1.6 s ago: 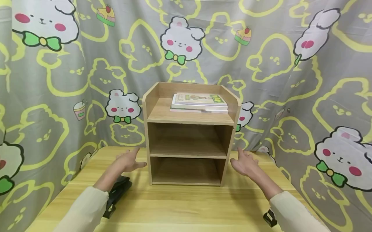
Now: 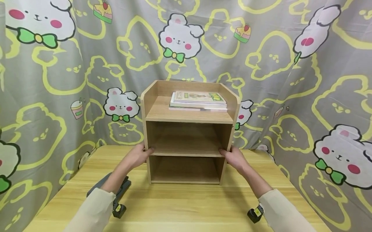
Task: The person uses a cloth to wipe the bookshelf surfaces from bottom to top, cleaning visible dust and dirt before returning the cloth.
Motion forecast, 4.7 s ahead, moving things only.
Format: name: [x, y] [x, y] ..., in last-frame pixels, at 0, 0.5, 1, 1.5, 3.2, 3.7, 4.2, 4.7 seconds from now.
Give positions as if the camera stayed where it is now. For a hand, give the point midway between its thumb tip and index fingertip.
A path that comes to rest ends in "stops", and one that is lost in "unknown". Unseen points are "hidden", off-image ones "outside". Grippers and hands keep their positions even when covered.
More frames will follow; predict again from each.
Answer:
dark blue-gray cloth: [111, 187] [111, 187] [111, 187] hidden [146, 191] [173, 173] [169, 174] [169, 174]
left hand: [152, 146] [152, 147] [143, 152] unknown

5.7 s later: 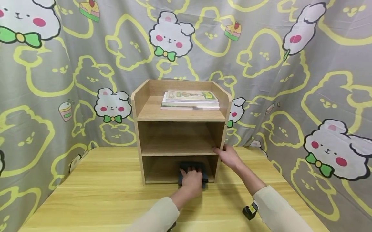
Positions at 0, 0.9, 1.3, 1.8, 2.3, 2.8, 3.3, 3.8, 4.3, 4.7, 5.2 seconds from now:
dark blue-gray cloth: [194, 173] [202, 175] [198, 174] [179, 174] [161, 173] [161, 174] [173, 172] [194, 173] [202, 175] stops
left hand: [201, 180] [211, 187] [205, 186] [184, 183] [163, 182] [167, 183] [183, 182] [204, 184] [212, 186] stops

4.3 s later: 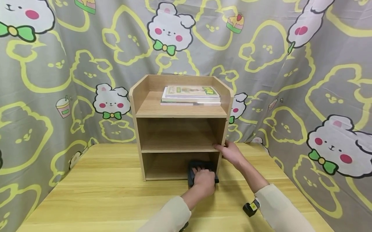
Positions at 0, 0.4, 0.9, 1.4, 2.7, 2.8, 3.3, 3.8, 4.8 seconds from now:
dark blue-gray cloth: [202, 171] [203, 172] [204, 173] [204, 173] [219, 168] [218, 169] [220, 169] [220, 169] [217, 170]
left hand: [213, 183] [212, 181] [214, 181] [212, 180] [218, 163] [217, 164] [219, 171] [221, 171] [218, 173]

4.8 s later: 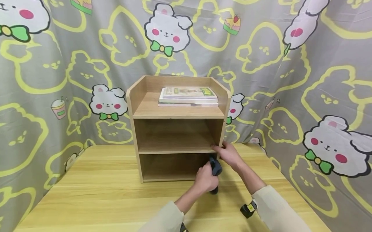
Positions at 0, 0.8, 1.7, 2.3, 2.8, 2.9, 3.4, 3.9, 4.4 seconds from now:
dark blue-gray cloth: [214, 171] [213, 168] [214, 168] [197, 176] [174, 174] [168, 174] [158, 173] [181, 173] [198, 175]
left hand: [216, 174] [213, 172] [215, 170] [203, 182] [178, 180] [172, 180] [166, 180] [191, 182] [208, 185]

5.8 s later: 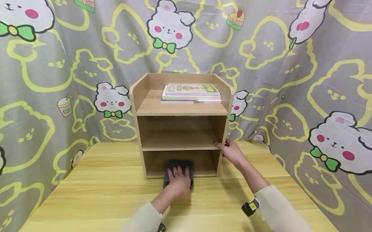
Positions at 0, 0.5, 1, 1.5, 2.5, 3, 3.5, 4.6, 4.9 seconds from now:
left hand: [187, 180] [189, 180] [185, 168] [143, 141] [146, 146] [145, 147] stops
right hand: [217, 142] [217, 142] [217, 142] [217, 142] [219, 150] [199, 169] [179, 180] [171, 180] [172, 179]

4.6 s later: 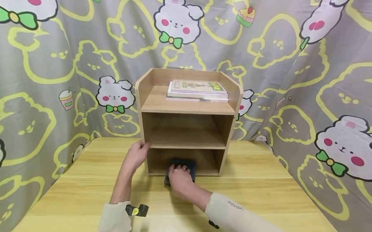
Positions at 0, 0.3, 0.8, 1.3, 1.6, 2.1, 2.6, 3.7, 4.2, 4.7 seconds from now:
dark blue-gray cloth: [181, 171] [181, 171] [182, 171] [167, 172] [161, 173] [155, 171] [151, 161] [156, 173] [152, 174] [151, 161]
right hand: [173, 178] [174, 177] [174, 175] [161, 181] [156, 179] [155, 175] [152, 161] [153, 181] [153, 181] [152, 162]

